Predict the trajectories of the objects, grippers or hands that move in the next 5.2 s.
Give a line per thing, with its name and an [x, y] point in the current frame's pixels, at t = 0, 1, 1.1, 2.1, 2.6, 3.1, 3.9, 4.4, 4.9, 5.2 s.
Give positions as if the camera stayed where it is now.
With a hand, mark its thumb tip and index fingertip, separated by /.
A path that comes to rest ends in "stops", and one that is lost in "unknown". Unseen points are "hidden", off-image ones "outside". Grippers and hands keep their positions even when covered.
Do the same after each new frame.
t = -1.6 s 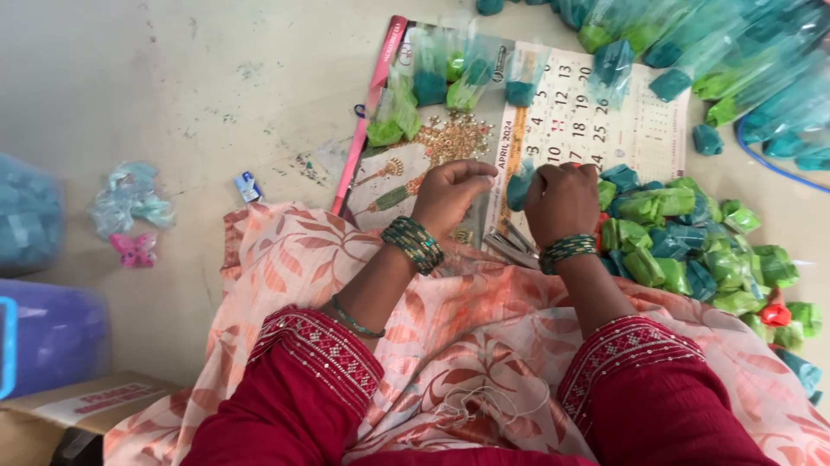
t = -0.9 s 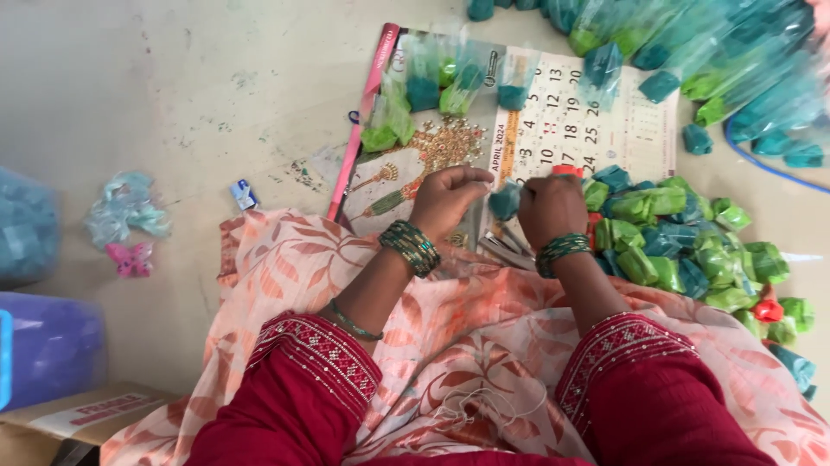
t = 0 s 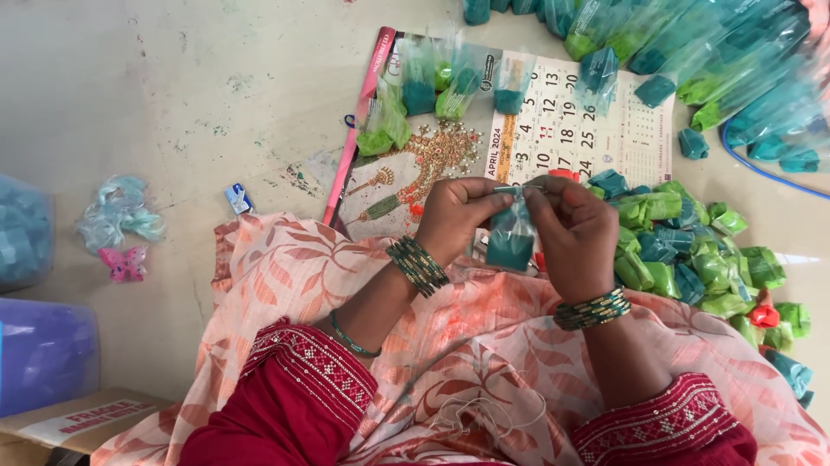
teal powder packet: [510, 243] [491, 228] [493, 228] [488, 231] [500, 221] [492, 224] [485, 221] [488, 219] [490, 214] [480, 215]
left hand: [505, 199]/[512, 197] [499, 192]/[504, 169] [501, 193]/[506, 168] [487, 192]/[494, 204] [495, 190]/[503, 194] [473, 188]/[479, 199] [487, 192]/[493, 197] [488, 194]/[490, 198] [490, 192]/[491, 199] [477, 187]/[480, 196]
right hand: [531, 195]/[530, 188] [517, 203]/[513, 185] [518, 200]/[515, 188] [522, 209]/[507, 194] [519, 196]/[519, 185] [517, 213]/[503, 201] [507, 212]/[505, 199] [511, 202]/[511, 189] [510, 198]/[513, 193] [503, 206]/[499, 196]

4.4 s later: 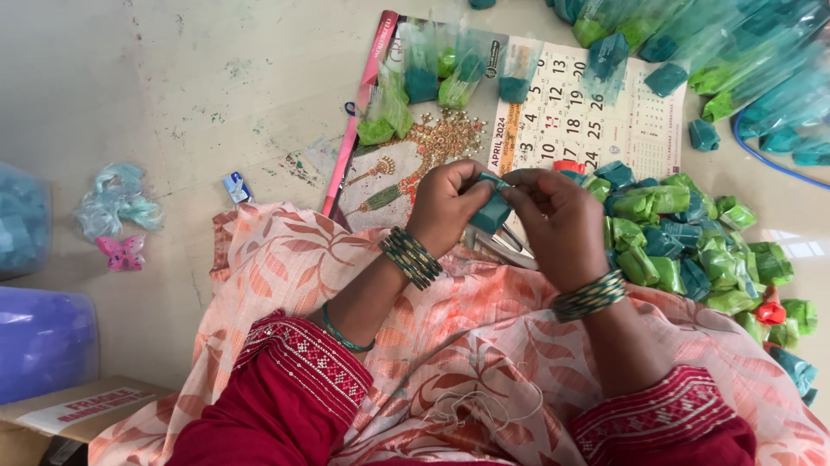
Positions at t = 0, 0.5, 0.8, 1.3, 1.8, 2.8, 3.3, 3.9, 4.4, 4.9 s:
left hand: [491, 184]/[493, 189] [492, 183]/[494, 189] [480, 177]/[482, 186] [475, 177]/[474, 188] [487, 184]/[476, 186] [496, 195]/[487, 192] [490, 186]/[485, 181] [492, 180]/[498, 189] [473, 177]/[476, 183] [485, 185]/[481, 174]
right hand: [514, 193]/[515, 180] [514, 188]/[517, 183] [506, 197]/[502, 187] [496, 209]/[489, 196] [512, 212]/[502, 192] [502, 219]/[502, 195] [502, 211]/[505, 194] [516, 197]/[526, 194] [507, 213]/[499, 200] [516, 209]/[508, 186]

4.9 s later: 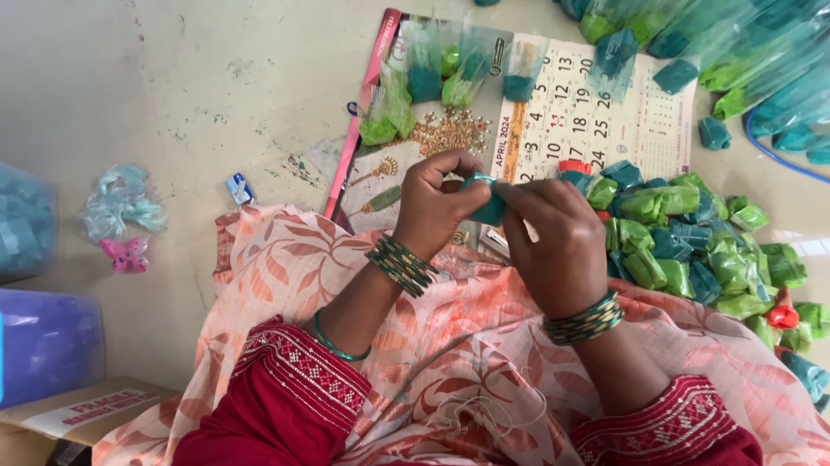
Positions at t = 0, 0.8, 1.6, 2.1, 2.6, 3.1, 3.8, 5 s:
teal powder packet: [485, 203] [481, 186] [475, 176] [445, 176] [470, 190] [483, 199] [483, 195] [470, 200]
silver metal stapler: [495, 241] [495, 241] [495, 241] [487, 237] [502, 234] [508, 234] [520, 231] [495, 254]
left hand: [484, 186]/[480, 174] [498, 190]/[496, 168] [493, 176]/[489, 165] [460, 165]/[465, 164] [487, 188]/[490, 183] [495, 199]/[509, 187] [503, 214]/[503, 199] [476, 177]/[472, 178]
right hand: [514, 210]/[506, 187] [504, 196]/[508, 184] [498, 192]/[505, 198] [481, 252]/[494, 226] [501, 253]/[488, 223] [509, 248]/[494, 228] [506, 235]/[496, 211] [483, 209]/[481, 209]

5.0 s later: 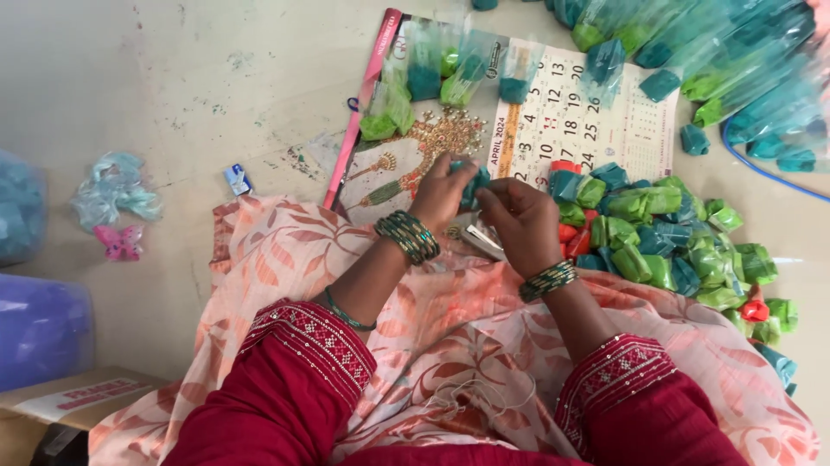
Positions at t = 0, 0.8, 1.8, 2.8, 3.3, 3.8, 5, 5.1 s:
teal powder packet: [472, 185] [714, 192] stops
light green powder packet: [456, 89] [456, 89] [507, 176] [497, 180] [503, 176] [537, 162] [532, 192] [541, 185]
left hand: [475, 165]/[470, 166] [463, 170]/[453, 174] [479, 174]/[498, 165] [484, 177]/[494, 174] [495, 179]/[508, 175] [506, 202]/[507, 169] [530, 183]/[527, 168] [528, 194]/[526, 177]
right hand: [484, 194]/[481, 195] [473, 130]/[486, 76] [550, 168]/[555, 174] [585, 192]/[588, 179] [514, 207]/[520, 184] [546, 190]/[554, 179] [548, 191]/[551, 188] [564, 184]/[566, 182]

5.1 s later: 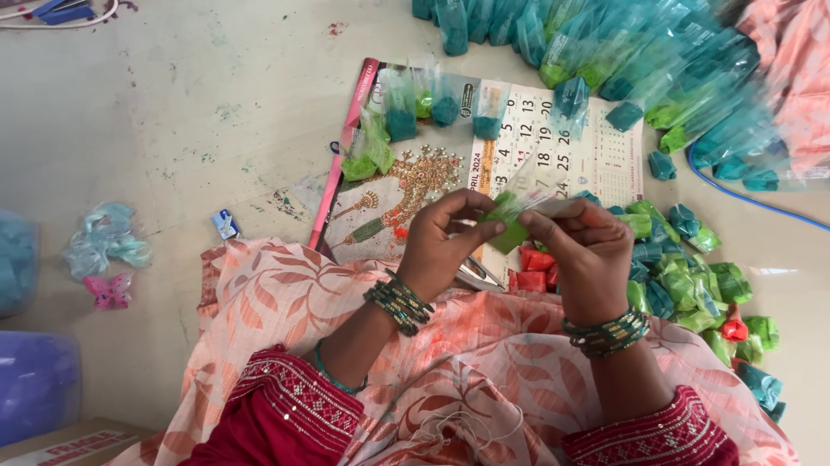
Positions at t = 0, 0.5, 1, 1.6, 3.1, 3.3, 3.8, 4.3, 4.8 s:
light green powder packet: [508, 221] [508, 232] [489, 246] [495, 251] [485, 256] [487, 259] [492, 262] [486, 244] [495, 253]
left hand: [498, 229]/[495, 212] [499, 229]/[496, 220] [498, 218]/[497, 215] [498, 225]/[495, 221] [489, 216]/[485, 199] [490, 212]/[497, 202] [473, 210]/[487, 214] [486, 211]/[487, 191] [478, 213]/[486, 208]
right hand: [532, 220]/[533, 217] [530, 223]/[536, 221] [531, 216]/[534, 213] [542, 213]/[557, 178] [509, 221]/[510, 199] [512, 217]/[509, 203] [520, 219]/[509, 213] [513, 221]/[503, 207] [527, 215]/[520, 209]

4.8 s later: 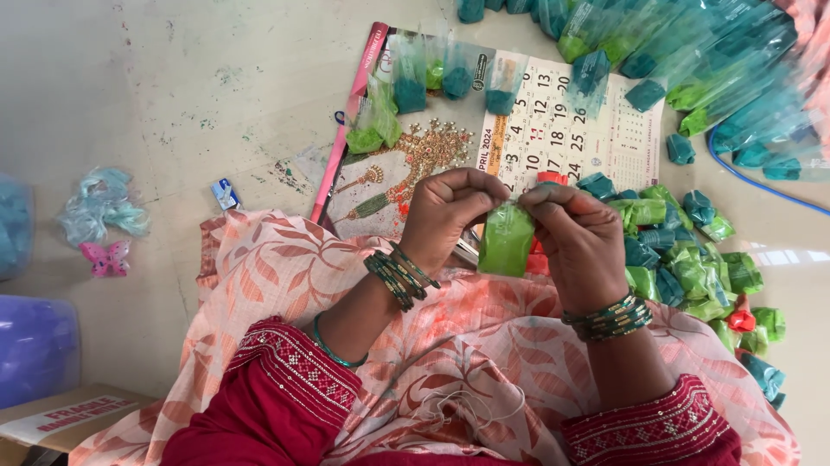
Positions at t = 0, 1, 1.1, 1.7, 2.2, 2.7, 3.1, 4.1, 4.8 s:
light green powder packet: [506, 239] [495, 209] [500, 206] [497, 210] [515, 199] [509, 204] [504, 204] [495, 211] [491, 225]
left hand: [491, 197]/[499, 192] [471, 186]/[476, 157] [458, 181]/[458, 149] [446, 192]/[446, 170] [449, 192]/[447, 172] [451, 191]/[448, 173] [452, 199]/[448, 179] [449, 201]/[445, 184] [454, 205]/[451, 186]
right hand: [542, 201]/[534, 195] [516, 198]/[518, 192] [523, 197]/[524, 192] [511, 211]/[515, 210] [530, 191]/[532, 193] [531, 195]/[532, 196] [527, 203]/[529, 201] [518, 209]/[521, 207] [518, 210]/[523, 207]

